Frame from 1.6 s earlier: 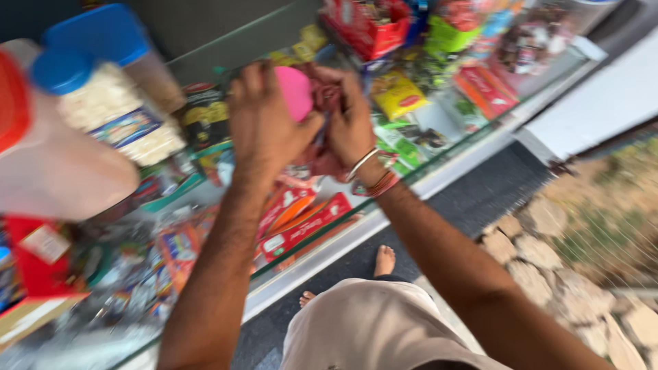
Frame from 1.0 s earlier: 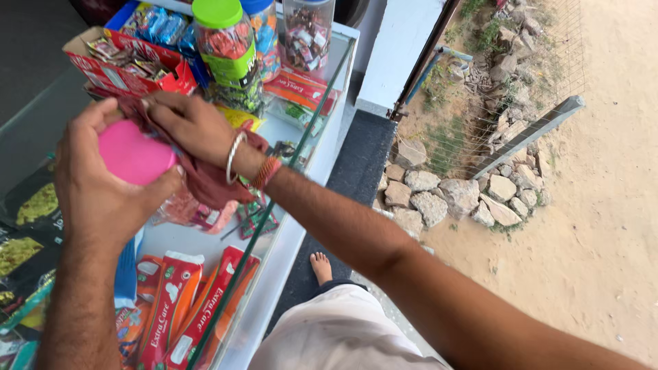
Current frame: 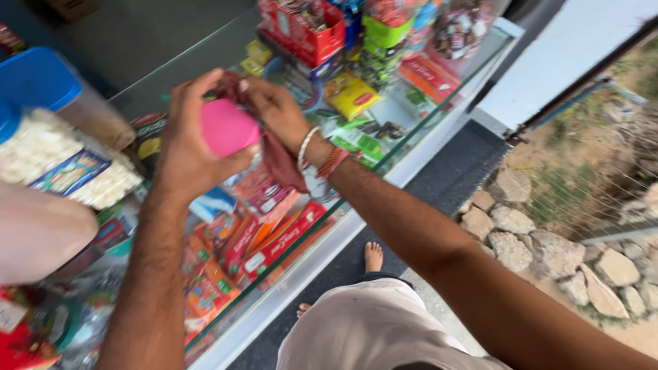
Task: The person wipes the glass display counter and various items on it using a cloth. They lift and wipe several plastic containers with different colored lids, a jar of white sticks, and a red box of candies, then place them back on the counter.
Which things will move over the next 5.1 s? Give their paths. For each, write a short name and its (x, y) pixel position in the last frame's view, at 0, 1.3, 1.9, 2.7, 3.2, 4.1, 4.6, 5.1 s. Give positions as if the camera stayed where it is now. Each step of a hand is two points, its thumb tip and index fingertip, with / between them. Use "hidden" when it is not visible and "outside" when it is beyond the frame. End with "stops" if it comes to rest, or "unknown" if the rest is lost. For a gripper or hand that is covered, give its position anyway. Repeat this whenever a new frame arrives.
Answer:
clear jar with pink lid: (245, 154) (239, 131) (251, 133) (227, 131) (221, 137) (238, 145) (234, 150) (230, 155)
maroon cloth: (272, 149) (274, 150) (277, 118) (269, 111) (268, 154) (285, 164) (274, 145) (268, 142)
left hand: (249, 147)/(213, 74) (264, 107)/(197, 88) (257, 134)/(223, 59) (239, 138)/(153, 68) (258, 133)/(166, 113) (235, 158)/(200, 106) (237, 158)/(171, 107) (247, 159)/(194, 90)
right hand: (245, 88)/(236, 91) (275, 125)/(263, 91) (234, 63)/(220, 70) (222, 61)/(206, 73) (256, 109)/(242, 92) (282, 130)/(277, 109) (275, 99)/(259, 98) (232, 81)/(225, 93)

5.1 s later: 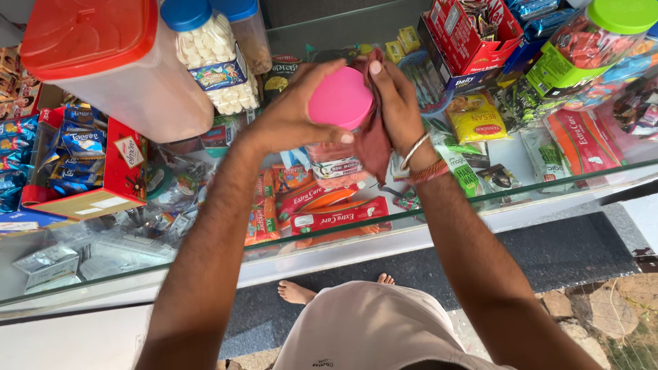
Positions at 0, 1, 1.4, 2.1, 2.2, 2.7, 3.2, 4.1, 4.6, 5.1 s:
clear jar with pink lid: (337, 128) (325, 123) (315, 114) (282, 122) (285, 123) (295, 114) (299, 104) (334, 115) (322, 108) (311, 94)
maroon cloth: (374, 134) (361, 132) (349, 166) (364, 162) (359, 166) (354, 149) (357, 145) (366, 148) (350, 160) (374, 128)
left hand: (349, 140)/(340, 60) (341, 119)/(272, 61) (338, 112)/(274, 73) (256, 117)/(240, 82) (253, 118)/(242, 80) (262, 106)/(244, 67) (298, 96)/(252, 61) (333, 110)/(300, 77) (344, 109)/(296, 75) (284, 83)/(262, 49)
right hand: (375, 66)/(362, 73) (359, 75)/(350, 77) (362, 125)/(353, 120) (325, 154)/(336, 123) (337, 150)/(347, 125) (361, 111)/(353, 110) (357, 110)/(355, 102) (375, 104)/(361, 105) (363, 116)/(355, 119) (367, 96)/(347, 98)

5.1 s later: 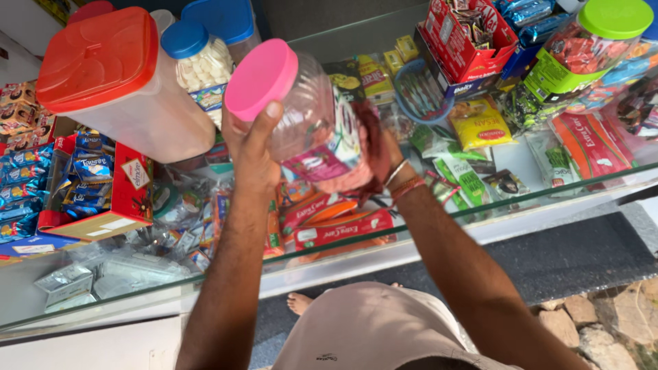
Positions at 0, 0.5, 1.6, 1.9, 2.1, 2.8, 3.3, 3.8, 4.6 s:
clear jar with pink lid: (303, 118) (303, 105) (229, 113) (171, 138) (160, 153) (257, 142) (289, 93) (284, 81) (271, 77)
maroon cloth: (372, 144) (377, 152) (346, 181) (307, 222) (294, 231) (376, 164) stops
left hand: (275, 111)/(254, 78) (288, 99)/(255, 63) (226, 92)/(161, 80) (184, 117)/(89, 111) (166, 137)/(74, 137) (266, 126)/(216, 92) (289, 81)/(267, 27) (254, 58)/(286, 20) (261, 63)/(263, 10)
right hand: (364, 113)/(344, 115) (377, 118)/(361, 121) (354, 146)/(344, 146) (285, 249)/(277, 203) (265, 274)/(253, 263) (348, 166)/(339, 150) stops

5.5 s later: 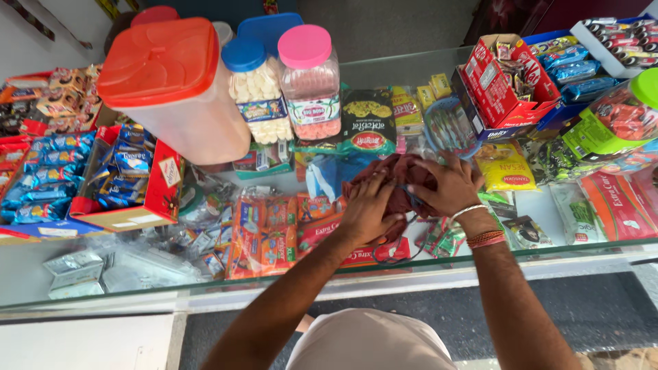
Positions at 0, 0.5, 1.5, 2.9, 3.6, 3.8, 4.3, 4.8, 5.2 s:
maroon cloth: (403, 190) (318, 184) (349, 198) (388, 210) (394, 191) (388, 172) (387, 142) (355, 105) (393, 91)
left hand: (399, 217)/(391, 180) (315, 221)/(305, 199) (377, 219)/(347, 184) (394, 253)/(383, 217) (394, 211)/(383, 172) (396, 202)/(372, 162) (390, 165)/(368, 129) (392, 148)/(367, 117) (410, 144)/(389, 109)
right hand: (416, 188)/(420, 162) (334, 175)/(326, 167) (357, 191)/(352, 170) (377, 216)/(378, 189) (385, 162)/(396, 145) (368, 144)/(373, 126) (381, 113)/(376, 98) (328, 92)/(322, 80) (376, 69)/(384, 54)

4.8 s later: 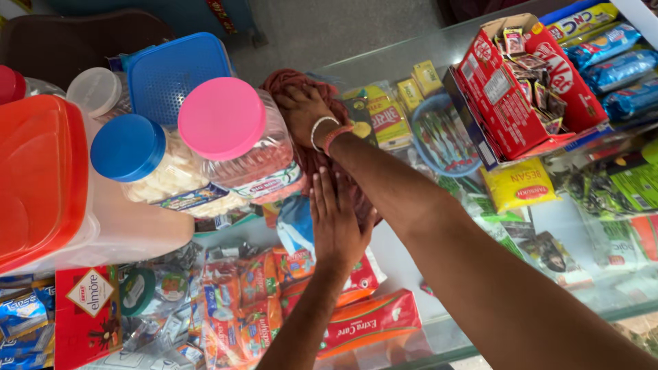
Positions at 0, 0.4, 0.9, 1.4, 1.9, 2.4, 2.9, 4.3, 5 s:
maroon cloth: (319, 144) (367, 114) (391, 177) (378, 207) (417, 260) (420, 272) (434, 272) (498, 258) (501, 256)
red KitKat candy box: (529, 87) (529, 87) (529, 87) (529, 87) (529, 87) (529, 87) (529, 87) (528, 90) (390, 191)
left hand: (374, 209)/(336, 172) (396, 197)/(363, 152) (393, 263)/(373, 219) (379, 272)/(362, 242) (404, 325)/(378, 282) (409, 306)/(410, 263) (427, 317)/(425, 265) (563, 171)/(567, 157) (396, 288)/(390, 285)
right hand: (282, 121)/(273, 105) (341, 76)/(349, 52) (374, 134)/(387, 109) (366, 161)/(375, 137) (398, 232)/(412, 206) (421, 270)/(436, 241) (425, 263)/(434, 237) (480, 283)/(501, 264) (506, 279)/(570, 247)

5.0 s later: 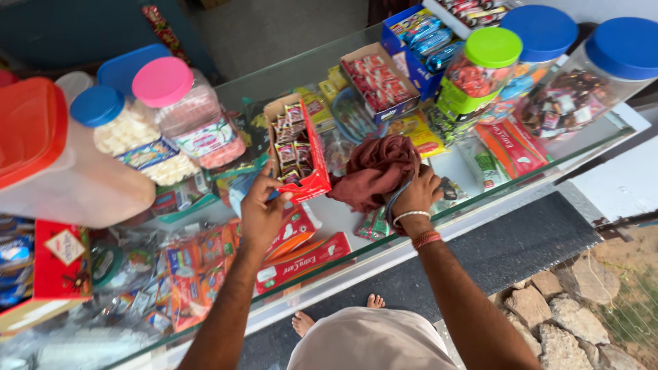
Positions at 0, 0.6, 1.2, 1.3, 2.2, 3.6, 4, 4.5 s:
maroon cloth: (378, 173) (330, 205) (318, 185) (319, 220) (350, 214) (336, 241) (321, 246) (345, 196)
red KitKat candy box: (296, 147) (293, 166) (284, 174) (289, 176) (313, 191) (288, 192) (291, 186) (304, 176)
left hand: (289, 192)/(281, 186) (305, 211)/(292, 215) (297, 226)/(275, 232) (296, 229)/(276, 231) (285, 245)/(260, 226) (253, 206)/(222, 184) (284, 227)/(270, 194) (269, 217)/(272, 184)
right hand: (388, 191)/(416, 151) (325, 202)/(329, 178) (311, 194)/(323, 170) (312, 203)/(317, 184) (373, 159)/(342, 157) (336, 200)/(326, 198) (322, 195)/(314, 182) (352, 141)/(333, 135)

